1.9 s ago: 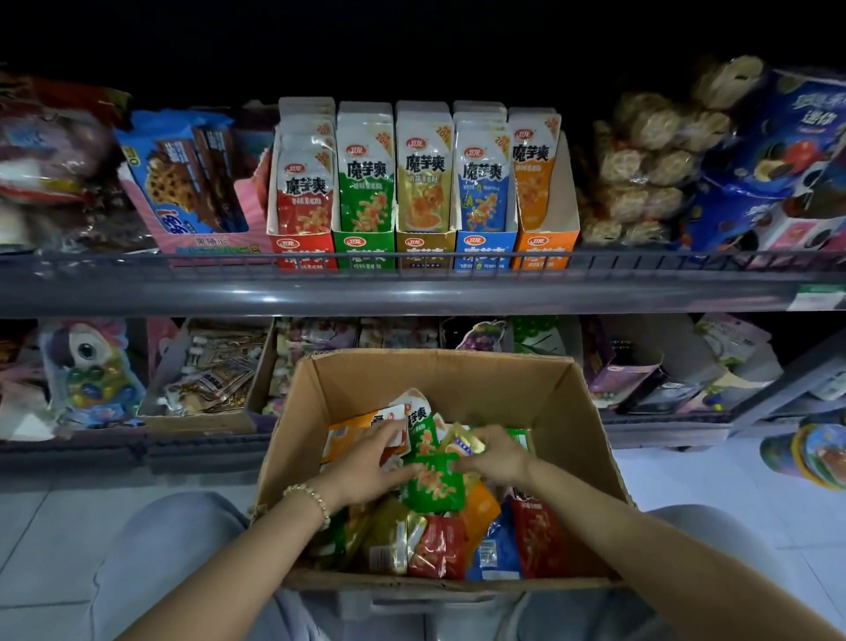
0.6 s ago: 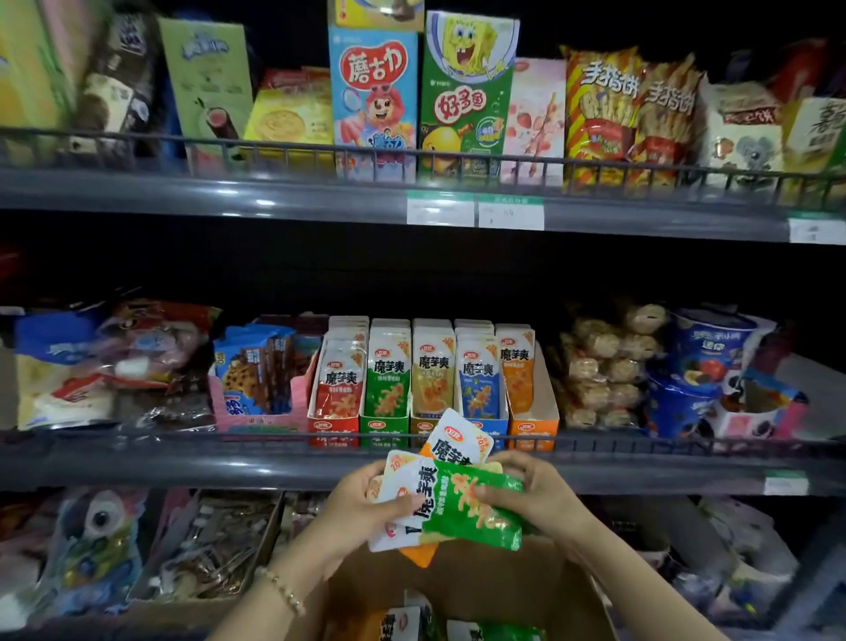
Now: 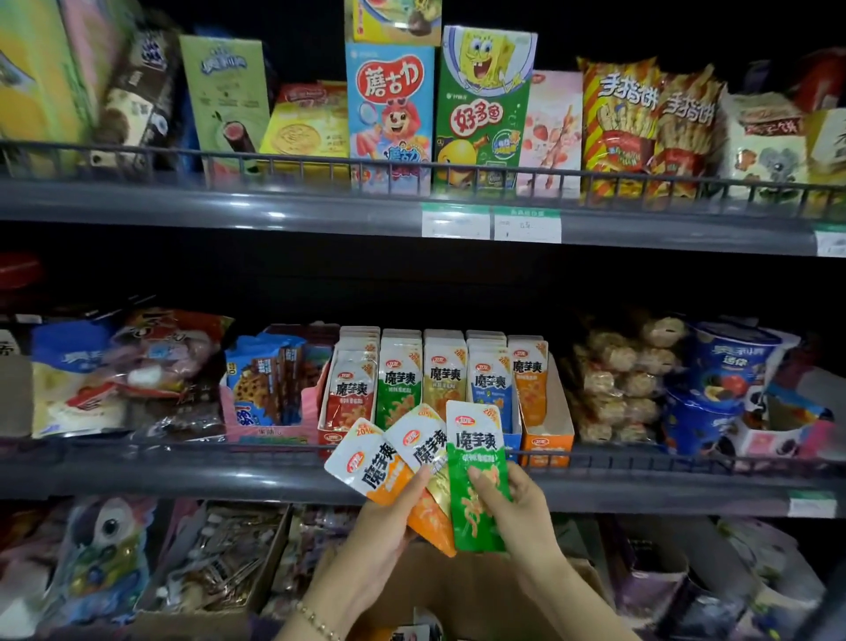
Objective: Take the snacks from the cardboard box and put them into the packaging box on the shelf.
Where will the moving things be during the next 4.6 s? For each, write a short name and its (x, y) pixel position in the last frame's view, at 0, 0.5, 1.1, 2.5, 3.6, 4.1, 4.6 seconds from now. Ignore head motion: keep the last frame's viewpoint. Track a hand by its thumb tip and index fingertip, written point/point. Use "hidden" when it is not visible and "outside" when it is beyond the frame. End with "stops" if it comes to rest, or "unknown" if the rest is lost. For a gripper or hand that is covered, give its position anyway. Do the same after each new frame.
green konjac snack packet: (477, 476) (411, 498) (405, 357) (401, 393) stops
gold konjac snack packet: (427, 453) (382, 458) (335, 420) (449, 375) (444, 386) stops
orange konjac snack packet: (389, 484) (347, 469) (291, 407) (378, 411) (561, 341) (524, 387) (530, 390)
left hand: (432, 472)/(432, 459) (399, 483)/(392, 462) (328, 409)/(327, 403) (387, 397)/(386, 391) (517, 403)/(516, 374) (537, 432)/(526, 416) (521, 437)/(521, 411)
right hand: (470, 474)/(469, 464) (426, 483)/(436, 416) (422, 351)/(427, 315) (460, 358)/(464, 325) (581, 325)/(577, 304) (536, 363)/(530, 344) (539, 391)/(530, 365)

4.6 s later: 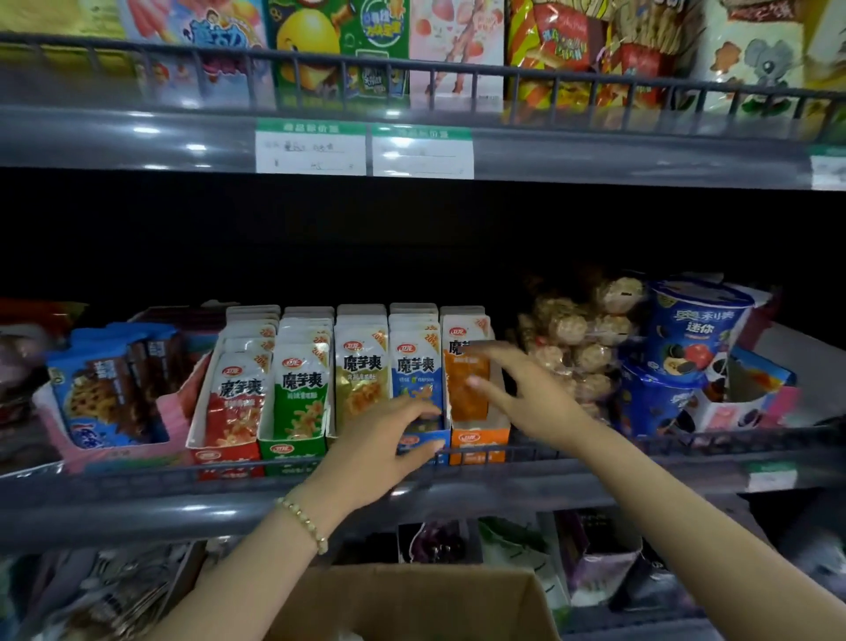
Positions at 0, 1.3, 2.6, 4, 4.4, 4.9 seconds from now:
green konjac snack packet: hidden outside (346, 603) (314, 390) (299, 387) (291, 402)
orange konjac snack packet: hidden outside (292, 575) (210, 436) (221, 408) (281, 396)
left hand: (445, 439)/(448, 403) outside outside/(331, 611) (211, 430)/(223, 425) (212, 407)/(220, 400) (269, 401)/(269, 391)
right hand: (469, 378)/(459, 345) outside (368, 587)/(376, 560) (335, 368)/(351, 320) (301, 363)/(290, 323) (308, 337)/(310, 308)

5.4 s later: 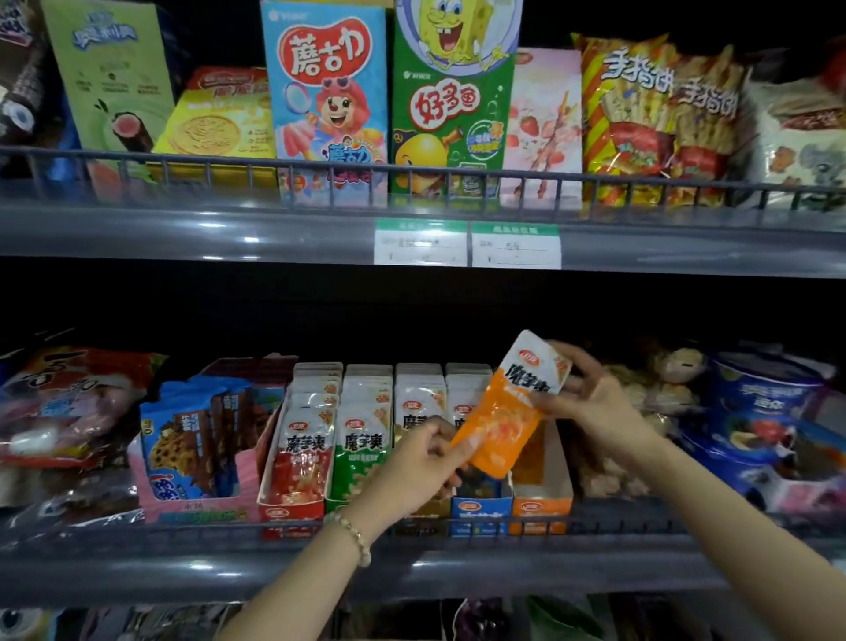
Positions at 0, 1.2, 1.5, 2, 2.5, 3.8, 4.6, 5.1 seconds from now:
orange konjac snack packet: (512, 404) (522, 429) stops
green konjac snack packet: hidden hidden hidden outside outside outside (417, 526) (497, 422)
orange konjac snack packet: hidden hidden hidden outside outside outside (466, 575) (542, 424)
left hand: (482, 440)/(469, 443) (532, 493)/(527, 472) (486, 550)/(482, 520) outside outside outside/(391, 583) (452, 587)/(442, 558) (505, 430)/(501, 431)
right hand: (529, 403)/(537, 348) (532, 402)/(532, 369) (519, 494)/(512, 447) outside outside outside (489, 550)/(493, 473) (570, 416)/(573, 374)

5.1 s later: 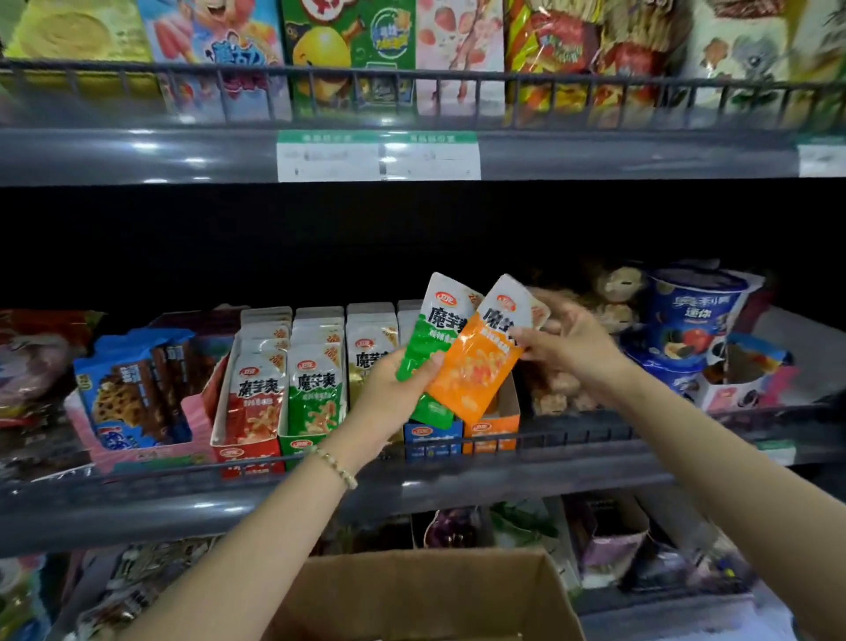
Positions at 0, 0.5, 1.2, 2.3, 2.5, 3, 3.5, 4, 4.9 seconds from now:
green konjac snack packet: (434, 346) (402, 350) (383, 372) (309, 389) stops
orange konjac snack packet: (486, 349) (477, 356) (471, 372) stops
orange konjac snack packet: outside outside outside outside outside outside outside outside (309, 592)
blue konjac snack packet: hidden hidden hidden hidden hidden hidden hidden outside (361, 606)
gold konjac snack packet: hidden hidden hidden hidden hidden hidden hidden outside (399, 597)
left hand: (445, 354)/(439, 355) (411, 352)/(404, 337) (385, 381)/(383, 369) (285, 446)/(276, 416) (281, 520)/(282, 486) outside outside outside/(381, 610) (337, 563)/(353, 542)
right hand: (512, 339)/(517, 298) (484, 325)/(476, 303) (403, 344)/(395, 302) (323, 380)/(324, 338) (346, 459)/(337, 409) outside outside outside (416, 508)/(407, 512)

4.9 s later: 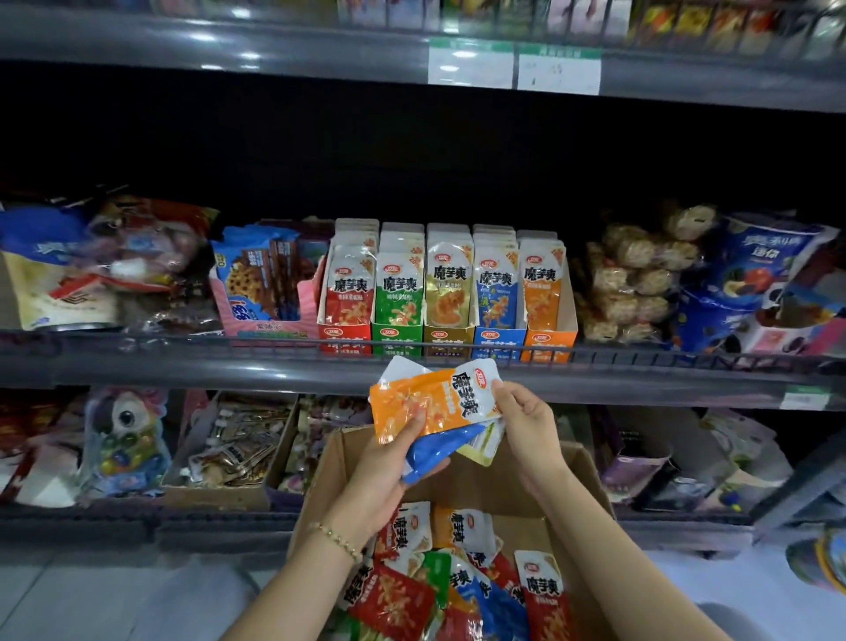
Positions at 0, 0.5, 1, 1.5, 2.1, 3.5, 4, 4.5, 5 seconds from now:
orange konjac snack packet: (434, 400) (523, 340) (599, 250) (541, 290) stops
blue konjac snack packet: (443, 445) (475, 379) (458, 273) (453, 287) (500, 270) (504, 272) (496, 290) stops
gold konjac snack packet: (473, 443) (497, 402) (453, 326) (450, 328) (485, 317) (428, 306) (438, 297) (431, 274) (457, 264)
left hand: (427, 412)/(436, 403) (481, 375)/(473, 362) (464, 274)/(461, 288) (450, 293)/(450, 292) (504, 277)/(483, 275) (436, 270)/(412, 276) (445, 258)/(415, 264) (439, 265)/(455, 264) (430, 279)/(432, 268)
right hand: (488, 385)/(480, 389) (547, 347)/(544, 344) (621, 240)/(624, 238) (545, 272)/(540, 239) (510, 274)/(505, 266) (510, 262)/(517, 217) (472, 288)/(468, 274) (452, 282)/(433, 268) (474, 254)/(485, 203)

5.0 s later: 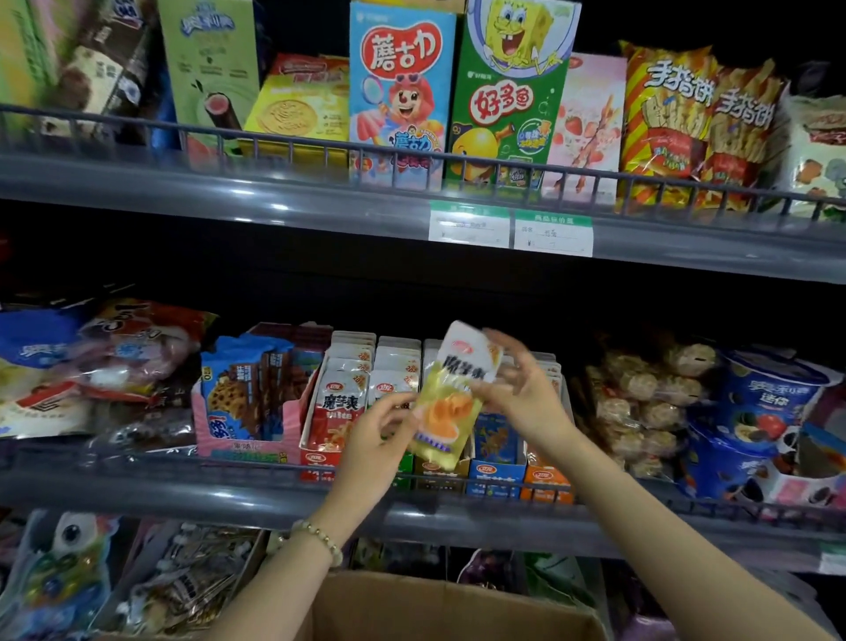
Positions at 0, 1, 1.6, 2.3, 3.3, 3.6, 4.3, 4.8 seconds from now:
red konjac snack packet: hidden outside outside outside (399, 575) (368, 534) (332, 413) (328, 414)
left hand: (423, 413)/(425, 398) (419, 458)/(414, 420) outside outside (399, 569)/(400, 568) (351, 532)/(375, 536) (325, 442)/(335, 434) (328, 463)/(336, 439)
right hand: (470, 386)/(483, 335) (466, 413)/(468, 377) outside outside (417, 545)/(429, 474) (387, 502)/(387, 443) (336, 398)/(333, 357) (358, 415)/(357, 368)

